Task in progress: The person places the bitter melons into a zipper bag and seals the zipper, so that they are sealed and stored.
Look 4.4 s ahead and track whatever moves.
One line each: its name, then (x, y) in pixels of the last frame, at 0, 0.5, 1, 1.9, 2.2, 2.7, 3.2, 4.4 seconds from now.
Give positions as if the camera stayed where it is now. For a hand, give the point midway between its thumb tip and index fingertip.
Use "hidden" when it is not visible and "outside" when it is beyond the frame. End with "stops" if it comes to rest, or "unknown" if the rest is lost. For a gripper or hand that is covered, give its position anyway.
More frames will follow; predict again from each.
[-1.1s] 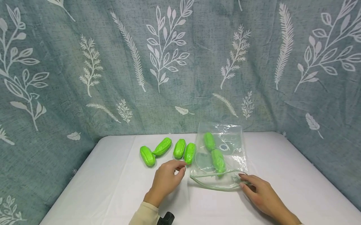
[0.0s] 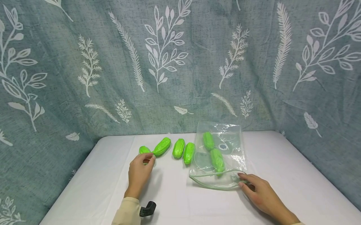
green bitter melon: (146, 153) (146, 153) (146, 155) (146, 155) (146, 155) (146, 155) (144, 156) (149, 160)
left hand: (159, 154) (152, 155) (153, 153) (153, 153) (153, 153) (151, 154) (148, 154) (153, 157)

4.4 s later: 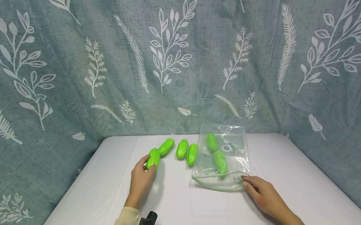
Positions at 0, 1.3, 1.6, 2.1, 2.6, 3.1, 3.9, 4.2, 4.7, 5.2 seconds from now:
green bitter melon: (153, 160) (168, 167) (171, 168) (175, 167) (179, 167) (183, 170) (191, 175) (193, 177) (196, 180) (199, 180)
left hand: (157, 157) (168, 163) (172, 164) (179, 166) (182, 168) (185, 169) (190, 174) (192, 176) (196, 178) (198, 179)

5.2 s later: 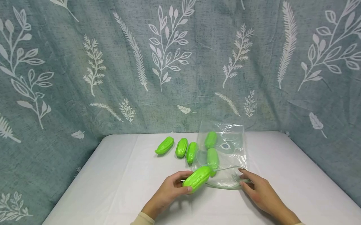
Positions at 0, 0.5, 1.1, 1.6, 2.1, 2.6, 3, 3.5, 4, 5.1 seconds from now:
green bitter melon: (199, 179) (200, 179) (205, 184) (211, 185) (215, 183) (217, 183) (218, 182) (219, 182) (219, 180) (221, 178)
left hand: (197, 177) (200, 178) (205, 181) (212, 183) (216, 181) (220, 181) (221, 182) (222, 181) (223, 180) (224, 186)

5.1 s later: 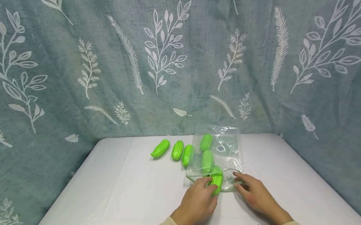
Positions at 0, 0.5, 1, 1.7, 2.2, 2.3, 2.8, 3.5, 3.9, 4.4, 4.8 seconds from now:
green bitter melon: (216, 180) (216, 179) (216, 177) (217, 173) (218, 171) (219, 171) (218, 171) (217, 170) (217, 169) (217, 167) (217, 165)
left hand: (219, 189) (223, 194) (222, 195) (223, 192) (226, 191) (226, 190) (228, 196) (227, 199) (228, 198) (229, 196) (229, 194)

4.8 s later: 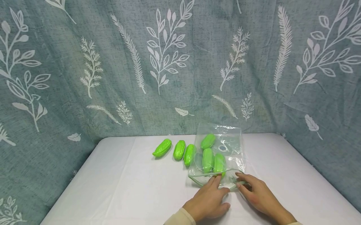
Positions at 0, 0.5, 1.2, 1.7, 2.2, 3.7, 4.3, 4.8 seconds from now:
left hand: (232, 194) (232, 191) (232, 186) (231, 190) (221, 177) (176, 151) (164, 149) (163, 149)

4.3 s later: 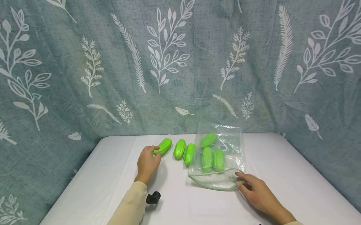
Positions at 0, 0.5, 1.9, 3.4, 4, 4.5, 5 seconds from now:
green bitter melon: (163, 147) (163, 147) (163, 147) (163, 146) (162, 146) (164, 149) (167, 153)

